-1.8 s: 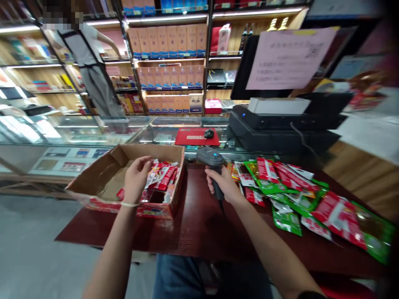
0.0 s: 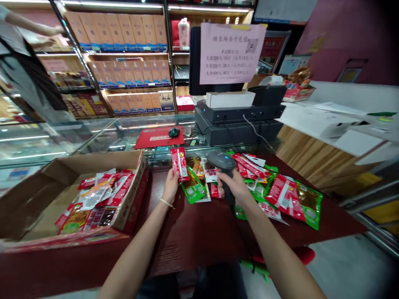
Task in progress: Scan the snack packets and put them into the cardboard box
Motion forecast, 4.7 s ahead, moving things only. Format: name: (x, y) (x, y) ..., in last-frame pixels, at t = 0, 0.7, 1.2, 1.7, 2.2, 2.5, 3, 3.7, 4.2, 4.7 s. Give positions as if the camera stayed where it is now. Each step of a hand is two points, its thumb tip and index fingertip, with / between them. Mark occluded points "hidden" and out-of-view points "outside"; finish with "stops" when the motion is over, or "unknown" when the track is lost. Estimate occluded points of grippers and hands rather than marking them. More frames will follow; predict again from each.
black barcode scanner: (223, 167) (195, 180) (198, 178) (198, 169) (177, 175) (188, 170) (213, 169) (215, 168) (214, 169) (210, 171)
red snack packet: (180, 164) (164, 168) (164, 167) (164, 152) (119, 186) stops
green snack packet: (193, 187) (193, 187) (193, 187) (193, 187) (193, 187) (193, 187) (189, 186) (191, 180) (180, 172) (176, 171)
left hand: (180, 172)/(180, 169) (168, 175)/(167, 174) (167, 176)/(166, 173) (158, 168)/(154, 161) (92, 186)/(90, 176) (94, 180)/(99, 173) (178, 179)/(179, 175) (202, 197)/(188, 178) (175, 182)/(175, 176) (168, 176)/(166, 172)
right hand: (216, 172)/(220, 175) (191, 187)/(197, 188) (195, 183)/(200, 184) (191, 176)/(196, 179) (170, 180)/(179, 187) (180, 177)/(186, 178) (206, 174)/(210, 177) (209, 173)/(212, 176) (208, 173)/(211, 176) (204, 176)/(209, 176)

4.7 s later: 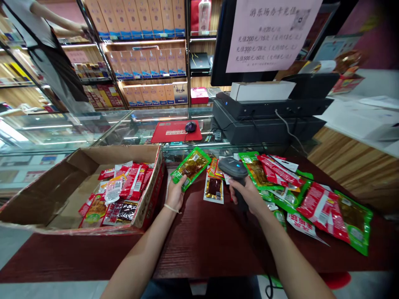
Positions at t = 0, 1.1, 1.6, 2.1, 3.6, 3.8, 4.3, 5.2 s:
black barcode scanner: (235, 174) (234, 177) (201, 176) (241, 176) (305, 184) (270, 178) (232, 170) (233, 173)
green snack packet: (191, 168) (165, 148) (111, 176) (90, 185) stops
red snack packet: hidden hidden hidden hidden (241, 174) (213, 165) (190, 179) (192, 185)
left hand: (187, 175)/(183, 169) (144, 169)/(143, 161) (115, 181)/(109, 166) (132, 174)/(136, 165) (240, 173)/(243, 168) (205, 164)/(204, 162) (182, 170)/(186, 171) (189, 177)/(199, 176)
right hand: (229, 179)/(233, 180) (225, 183)/(231, 191) (192, 184)/(199, 191) (231, 181)/(235, 186) (294, 188)/(294, 190) (263, 183)/(265, 186) (225, 174)/(228, 180) (226, 178)/(228, 182)

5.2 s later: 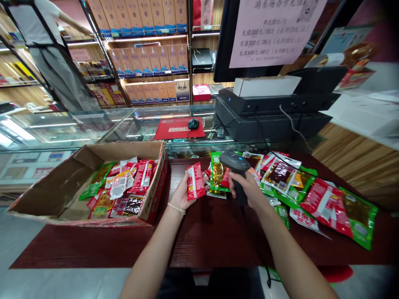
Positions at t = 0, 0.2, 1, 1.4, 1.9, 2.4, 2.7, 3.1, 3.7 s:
black barcode scanner: (236, 169) (235, 169) (221, 178) (227, 174) (230, 173) (246, 165) (266, 161) (279, 159) (266, 161)
red snack packet: (195, 181) (197, 177) (196, 170) (196, 167) (125, 159) (134, 168) (140, 174) stops
red snack packet: (227, 177) (227, 177) (227, 177) (227, 177) (227, 177) (227, 177) (227, 177) (235, 165) (211, 167)
left hand: (193, 173)/(202, 172) (200, 180)/(201, 170) (195, 174)/(194, 173) (193, 171)/(193, 164) (123, 169)/(121, 156) (153, 166)/(156, 156) (224, 166)/(226, 162) (236, 176)/(230, 167) (209, 165)/(206, 164)
right hand: (229, 173)/(231, 177) (227, 173)/(230, 177) (216, 188)/(221, 188) (221, 178)/(225, 181) (223, 177)/(227, 184) (239, 168)/(241, 174) (259, 162)/(258, 167) (273, 159)/(271, 167) (260, 162)/(259, 167)

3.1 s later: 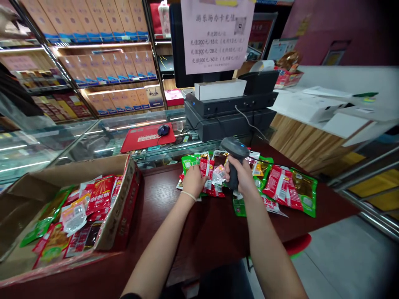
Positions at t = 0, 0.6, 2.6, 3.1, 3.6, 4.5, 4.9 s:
black barcode scanner: (234, 155) (224, 159) (200, 173) (201, 173) (213, 164) (216, 163) (209, 166)
red snack packet: (204, 166) (180, 173) (60, 178) (86, 205) stops
green snack packet: (190, 164) (190, 164) (190, 164) (190, 164) (192, 191) (178, 173) (164, 173)
left hand: (207, 177)/(201, 169) (178, 171)/(176, 171) (64, 186)/(56, 175) (73, 199)/(73, 186) (180, 182)/(180, 176) (170, 177)/(169, 178) (156, 177)/(158, 173)
right hand: (229, 157)/(230, 164) (219, 162)/(220, 166) (192, 180)/(200, 187) (194, 178)/(200, 181) (208, 169)/(213, 170) (209, 166)/(214, 169) (203, 171)/(207, 173)

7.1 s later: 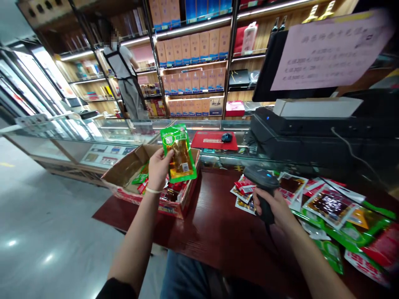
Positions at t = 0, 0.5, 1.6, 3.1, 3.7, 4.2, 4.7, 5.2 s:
black barcode scanner: (263, 184) (269, 184) (306, 184) (283, 182) (263, 187) (262, 189) (271, 186) (267, 188)
green snack packet: (178, 153) (170, 165) stops
red snack packet: (247, 187) (247, 187) (259, 182) (223, 176) (213, 174) (213, 173) (204, 151) (177, 164)
left hand: (174, 152)/(174, 148) (173, 159)/(175, 156) (254, 193)/(256, 181) (225, 174)/(230, 173) (225, 177)/(222, 175) (226, 177)/(223, 177) (214, 161)/(206, 150) (169, 160)/(166, 154)
right hand: (254, 188)/(258, 200) (261, 187)/(263, 194) (295, 182)/(295, 187) (274, 184)/(274, 186) (258, 191)/(262, 188) (256, 195)/(260, 195) (262, 189)/(267, 198) (259, 190)/(264, 197)

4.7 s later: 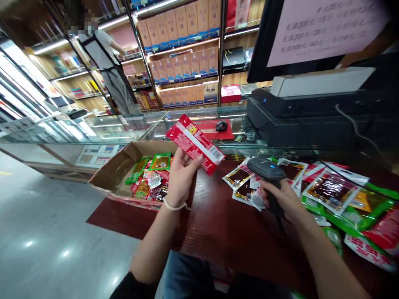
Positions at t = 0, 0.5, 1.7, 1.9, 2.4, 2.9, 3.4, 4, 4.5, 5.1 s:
black barcode scanner: (269, 177) (264, 179) (293, 171) (290, 172) (266, 176) (258, 179) (264, 177) (229, 162) (220, 168) (295, 171)
red snack packet: (195, 144) (171, 160) stops
white packet with dark snack: (239, 174) (239, 174) (243, 174) (237, 174) (216, 163) (213, 164) (218, 163) (153, 148) (144, 166) (135, 183)
left hand: (202, 157)/(193, 144) (157, 157)/(154, 151) (243, 181)/(236, 171) (236, 175)/(234, 172) (222, 166)/(218, 162) (219, 166)/(217, 163) (224, 166)/(219, 162) (160, 154)/(159, 148) (155, 166)/(158, 159) (247, 175)/(248, 172)
right hand: (258, 181)/(265, 189) (255, 182)/(261, 189) (283, 173)/(288, 175) (281, 174)/(285, 176) (261, 180)/(265, 178) (252, 186)/(258, 188) (258, 180)/(264, 182) (220, 168)/(222, 169) (213, 173)/(217, 174) (285, 173)/(290, 177)

